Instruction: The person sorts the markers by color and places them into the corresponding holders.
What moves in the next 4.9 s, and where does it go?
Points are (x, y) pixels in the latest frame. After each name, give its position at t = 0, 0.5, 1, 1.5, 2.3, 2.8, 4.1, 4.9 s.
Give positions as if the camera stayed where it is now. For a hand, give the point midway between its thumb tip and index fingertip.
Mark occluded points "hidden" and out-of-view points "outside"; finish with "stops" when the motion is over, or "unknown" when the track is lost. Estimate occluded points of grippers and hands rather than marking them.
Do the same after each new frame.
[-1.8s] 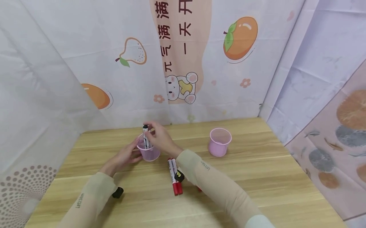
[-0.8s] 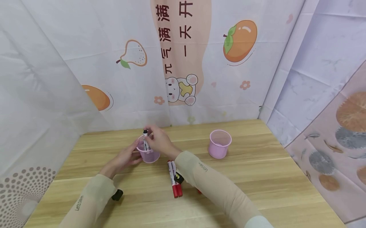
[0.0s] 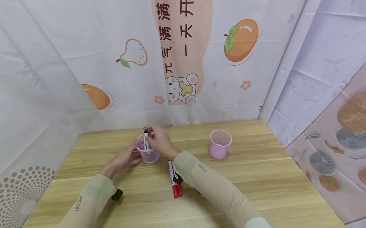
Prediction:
left hand: (137, 142) (137, 142) (137, 142) (137, 142) (137, 141) (134, 138) (172, 167) (173, 173)
right hand: (143, 135) (144, 133) (147, 132) (148, 139) (149, 140) (153, 139) (225, 138) (224, 139)

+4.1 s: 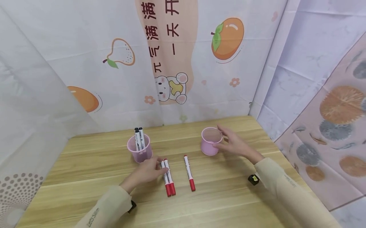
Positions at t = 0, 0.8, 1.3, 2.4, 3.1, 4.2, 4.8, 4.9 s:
white marker with red cap: (166, 178) (161, 179) (161, 179) (170, 171) (181, 159) (204, 137) (212, 128) (212, 126)
left hand: (164, 167) (165, 172) (165, 172) (174, 161) (186, 150) (206, 123) (214, 113) (214, 112)

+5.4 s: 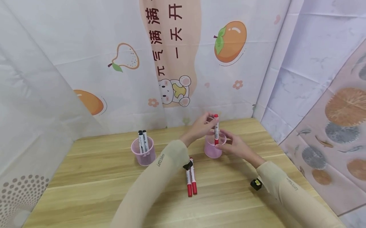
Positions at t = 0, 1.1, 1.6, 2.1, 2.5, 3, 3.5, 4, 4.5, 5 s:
white marker with red cap: (217, 132) (218, 138) (218, 140) (218, 140) (217, 140) (217, 139) stops
left hand: (218, 120) (220, 126) (220, 128) (220, 129) (219, 127) (218, 126) (217, 126) (212, 130) (196, 155) (188, 167)

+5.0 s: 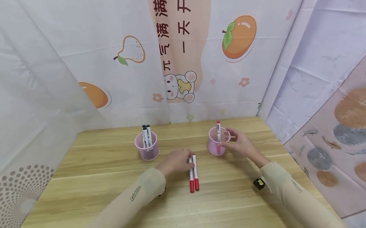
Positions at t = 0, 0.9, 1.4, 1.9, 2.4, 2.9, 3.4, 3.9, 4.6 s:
white marker with red cap: (191, 174) (185, 174) (185, 173) (185, 173) (186, 171) (191, 167) (196, 162) (201, 157) (209, 150)
left hand: (192, 164) (188, 171) (188, 171) (189, 170) (190, 167) (196, 162) (202, 155) (207, 150) (214, 145)

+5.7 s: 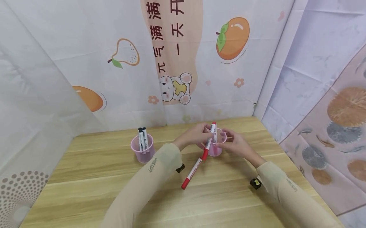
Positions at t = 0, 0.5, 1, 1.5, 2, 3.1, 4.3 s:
white marker with red cap: (209, 142) (210, 136) (211, 133) (213, 131) (213, 131) (211, 132) (213, 138)
left hand: (213, 134) (213, 127) (213, 121) (215, 120) (215, 118) (212, 118) (216, 125)

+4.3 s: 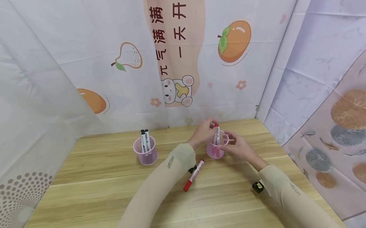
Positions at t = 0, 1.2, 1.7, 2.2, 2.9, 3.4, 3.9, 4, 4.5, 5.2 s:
left hand: (218, 126) (217, 127) (216, 127) (213, 125) (204, 135) (202, 156) (199, 170) (198, 172) stops

